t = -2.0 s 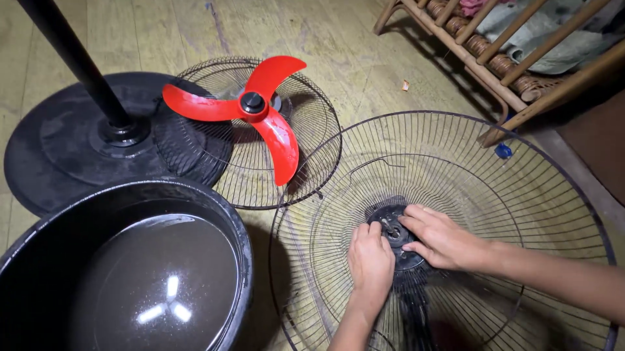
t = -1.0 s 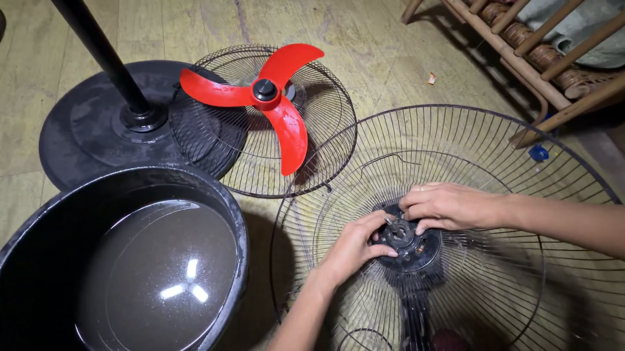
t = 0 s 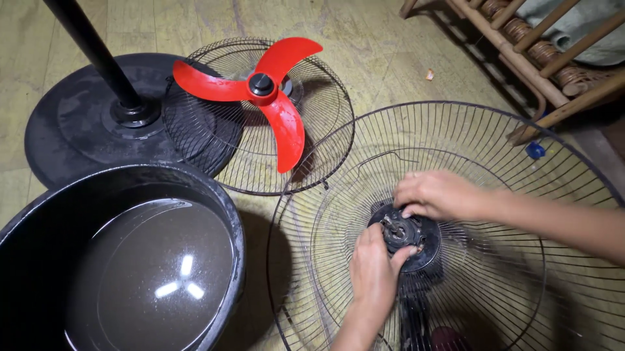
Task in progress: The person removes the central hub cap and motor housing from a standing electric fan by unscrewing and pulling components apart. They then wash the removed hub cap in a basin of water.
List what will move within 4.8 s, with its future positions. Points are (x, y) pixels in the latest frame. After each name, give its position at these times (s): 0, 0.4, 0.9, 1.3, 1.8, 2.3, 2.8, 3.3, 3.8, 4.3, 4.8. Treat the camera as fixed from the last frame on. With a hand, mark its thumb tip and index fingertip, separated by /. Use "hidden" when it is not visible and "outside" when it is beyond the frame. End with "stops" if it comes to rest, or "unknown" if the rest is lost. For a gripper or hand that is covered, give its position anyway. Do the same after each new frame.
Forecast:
left hand: (413, 252)/(381, 231) (401, 251)/(384, 236) (408, 247)/(389, 247) (395, 253)/(390, 219) (397, 248)/(376, 222) (389, 251)/(376, 230) (397, 261)/(381, 242) (383, 258)/(376, 222) (393, 253)/(379, 223) (405, 247)/(372, 230) (373, 256)/(390, 217)
right hand: (405, 221)/(399, 205) (418, 251)/(411, 214) (416, 229)/(396, 216) (420, 233)/(405, 214) (403, 222)/(397, 211) (404, 252)/(397, 214) (410, 245)/(385, 220) (410, 233)/(394, 217) (405, 226)/(391, 217) (390, 217)/(372, 208) (411, 250)/(394, 220)

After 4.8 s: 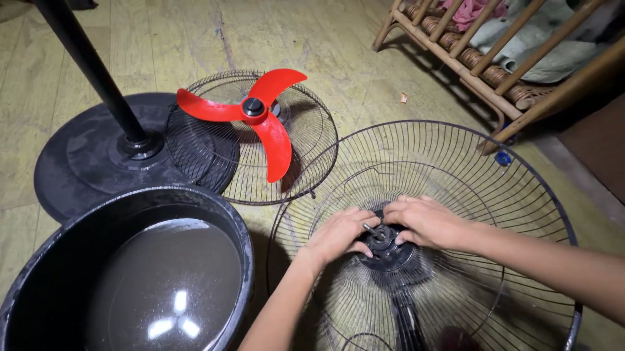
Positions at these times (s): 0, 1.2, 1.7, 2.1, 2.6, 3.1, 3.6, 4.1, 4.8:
left hand: (368, 258)/(379, 222) (396, 255)/(366, 251) (375, 261)/(379, 221) (389, 269)/(372, 232) (389, 261)/(364, 240) (363, 258)/(379, 218) (371, 257)/(370, 221) (401, 251)/(370, 244) (374, 267)/(380, 226)
right hand: (401, 249)/(383, 224) (390, 228)/(374, 217) (400, 249)/(384, 226) (403, 243)/(380, 233) (394, 232)/(377, 216) (400, 250)/(382, 221) (398, 238)/(373, 221) (385, 226)/(369, 222) (397, 256)/(384, 232)

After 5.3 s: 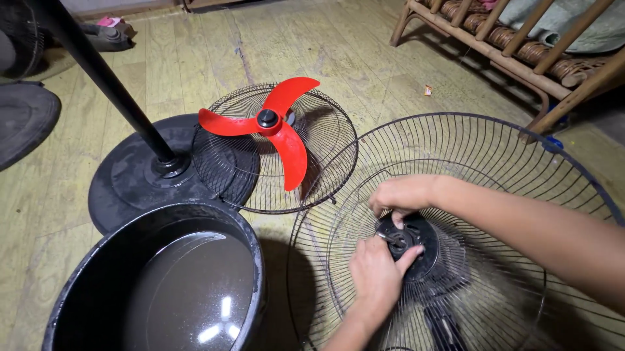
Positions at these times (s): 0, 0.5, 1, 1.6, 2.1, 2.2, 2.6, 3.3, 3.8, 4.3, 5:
black plastic hub cap nut: (398, 241) (397, 246) (401, 246) (401, 245) (400, 243) (399, 244) (395, 246) (395, 242) (394, 246) (393, 243) (379, 249)
large black wire rear fan grille: (407, 244) (407, 244) (407, 244) (407, 244) (407, 244) (407, 244) (407, 244) (407, 244) (407, 244) (407, 244) (392, 251)
left hand: (422, 252)/(385, 247) (395, 271)/(400, 226) (405, 271)/(395, 230) (400, 268)/(388, 235) (419, 251)/(382, 248) (412, 261)/(383, 232) (396, 268)/(393, 227) (402, 268)/(389, 228) (410, 257)/(381, 242) (392, 273)/(393, 227) (390, 266)/(365, 235)
right hand: (399, 226)/(377, 218) (430, 246)/(406, 225) (421, 253)/(402, 229) (419, 236)/(397, 232) (388, 219)/(388, 215) (398, 221)/(396, 215) (412, 256)/(395, 230) (408, 229)/(401, 226) (401, 228)/(398, 227) (420, 243)/(405, 217) (408, 220)/(391, 203)

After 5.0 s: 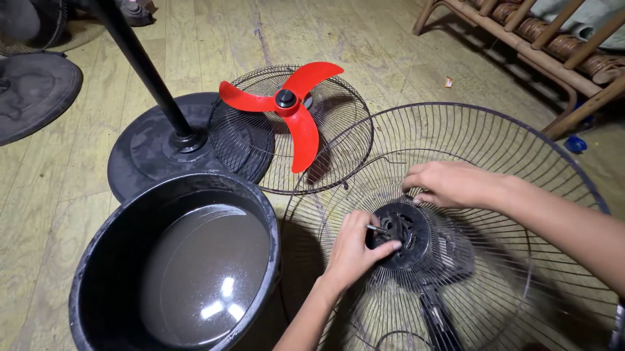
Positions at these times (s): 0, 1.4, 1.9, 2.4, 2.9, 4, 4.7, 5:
black plastic hub cap nut: (388, 231) (382, 238) (369, 233) hidden hidden hidden hidden hidden
large black wire rear fan grille: (400, 235) (399, 242) (399, 242) (460, 289) (456, 250) (471, 253) (417, 257) (423, 240)
black fan motor housing with neck: (441, 253) (441, 253) (435, 251) (416, 251) (445, 241) (598, 248) (589, 243) (589, 243)
left hand: (398, 248)/(374, 217) (381, 240)/(366, 217) (367, 248)/(367, 210) outside/(588, 278) outside outside outside outside
right hand: (419, 205)/(403, 188) (487, 131)/(487, 107) (468, 309)/(445, 298) (423, 309)/(414, 293) (459, 300)/(456, 298) (571, 282)/(563, 288) (559, 252)/(544, 259) (603, 256)/(586, 230)

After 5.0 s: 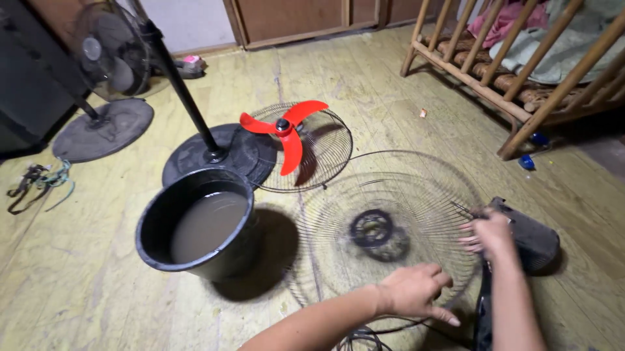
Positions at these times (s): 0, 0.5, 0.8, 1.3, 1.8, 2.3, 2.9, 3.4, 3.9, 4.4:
black plastic hub cap nut: hidden (354, 197) (328, 194) (290, 186) (232, 189) (200, 204) (183, 207) (178, 210) (205, 209) hidden
large black wire rear fan grille: (371, 228) (435, 154) (404, 162) (390, 181) stops
dark wet washing cloth: hidden hidden hidden hidden hidden hidden hidden (230, 217) (244, 219) hidden
left hand: (452, 327)/(444, 287) (339, 159)/(368, 184) (323, 157)/(344, 180) (303, 166)/(300, 176) (246, 171)/(242, 187) (218, 192)/(206, 201) (193, 202)/(192, 208) (188, 204)/(190, 209) (212, 210)/(210, 207) (227, 186)/(223, 172)
right hand: (475, 226)/(471, 211) (528, 190)/(548, 180) (463, 216)/(487, 208) (424, 230)/(449, 242) (323, 174)/(322, 165) (211, 181)/(206, 179) (229, 243)/(228, 227) (215, 192)/(217, 193) (245, 211)/(237, 211) (249, 167)/(239, 161)

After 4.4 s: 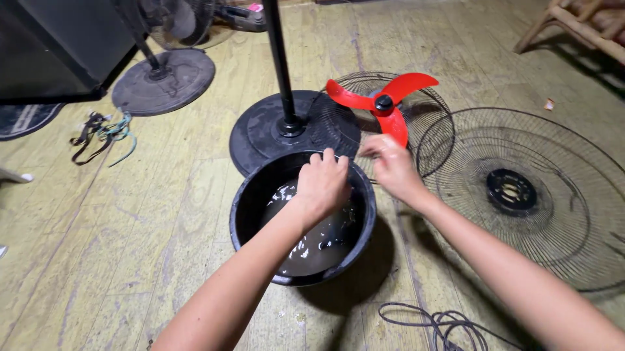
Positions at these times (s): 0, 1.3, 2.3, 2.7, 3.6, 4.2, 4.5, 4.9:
dark wet washing cloth: hidden hidden (302, 187) (313, 179) (319, 189) (306, 197) (305, 203) (340, 213)
left hand: (344, 184)/(338, 165) (290, 179)/(280, 177) (258, 165)/(292, 158) (255, 161)/(290, 152) (260, 157)/(289, 159) (278, 159)/(303, 169) (266, 159)/(292, 168) (254, 157)/(287, 160)
right hand: (375, 164)/(364, 155) (335, 242)/(331, 230) (292, 171)/(291, 167) (312, 158)/(314, 149) (315, 162)/(313, 166) (313, 187)/(295, 180) (302, 188)/(295, 182) (332, 204)/(331, 202)

